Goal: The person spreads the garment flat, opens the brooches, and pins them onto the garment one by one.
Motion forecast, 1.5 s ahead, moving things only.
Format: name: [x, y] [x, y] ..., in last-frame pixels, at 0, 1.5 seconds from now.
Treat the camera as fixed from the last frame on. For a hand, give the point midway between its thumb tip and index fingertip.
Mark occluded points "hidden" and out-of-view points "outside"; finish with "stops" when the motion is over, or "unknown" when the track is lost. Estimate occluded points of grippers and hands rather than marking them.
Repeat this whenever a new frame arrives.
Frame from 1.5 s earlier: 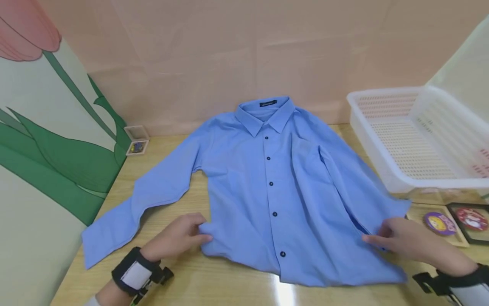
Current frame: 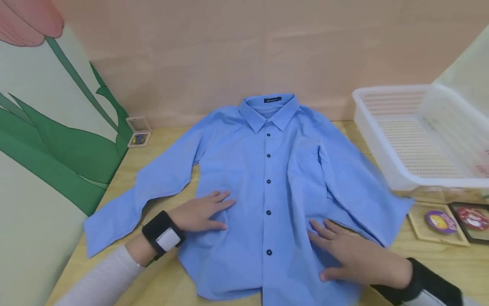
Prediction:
left hand: [243, 211] [243, 153]
right hand: [323, 249] [330, 169]

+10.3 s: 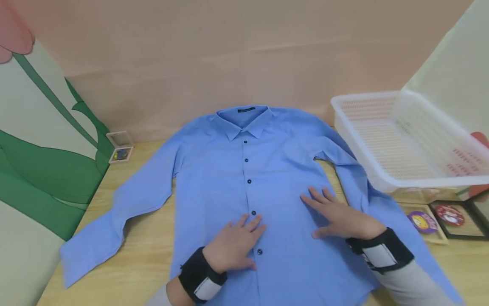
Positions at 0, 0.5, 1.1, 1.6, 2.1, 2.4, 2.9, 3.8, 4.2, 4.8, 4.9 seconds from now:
right hand: [319, 214] [326, 210] [356, 199] [374, 194] [403, 199] [422, 200] [436, 205] [429, 214] [435, 214] [445, 210] [447, 209]

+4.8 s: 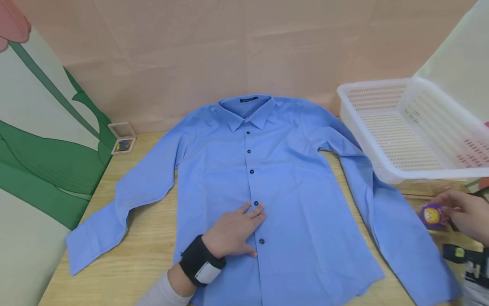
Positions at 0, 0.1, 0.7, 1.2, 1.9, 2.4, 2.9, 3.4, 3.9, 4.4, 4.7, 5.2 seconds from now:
round purple cartoon brooch: [433, 216] [434, 215] [434, 210] [428, 202] [375, 178] [333, 172] [305, 174] [281, 175] [267, 175] [264, 172] [262, 159] [258, 157]
left hand: [275, 235] [275, 234] [275, 235] [275, 233] [275, 230] [274, 227] [269, 204] [264, 171] [273, 169] [274, 168] [269, 160] [267, 161]
right hand: [454, 204] [455, 203] [453, 198] [443, 188] [388, 167] [346, 160] [318, 162] [294, 163] [281, 164] [279, 159] [276, 166] [276, 156]

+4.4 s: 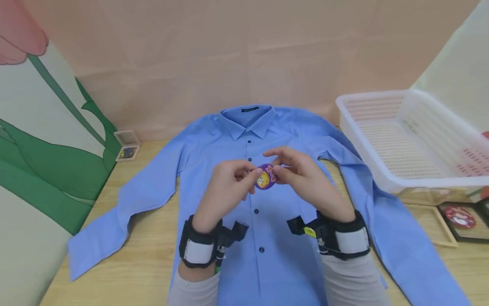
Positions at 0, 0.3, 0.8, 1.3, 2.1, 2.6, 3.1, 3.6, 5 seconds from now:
round purple cartoon brooch: [265, 177] [263, 165] [261, 161] [255, 154] [253, 144] [248, 142] [250, 144] [260, 154] [263, 155]
left hand: [275, 174] [270, 166] [268, 166] [259, 154] [260, 145] [259, 142] [258, 144] [264, 152] [266, 157]
right hand: [279, 165] [277, 172] [277, 162] [275, 152] [269, 146] [265, 147] [272, 148] [277, 144] [273, 149]

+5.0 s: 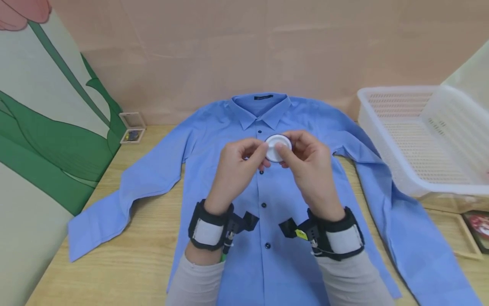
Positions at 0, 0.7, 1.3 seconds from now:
left hand: [282, 150] [278, 138] unknown

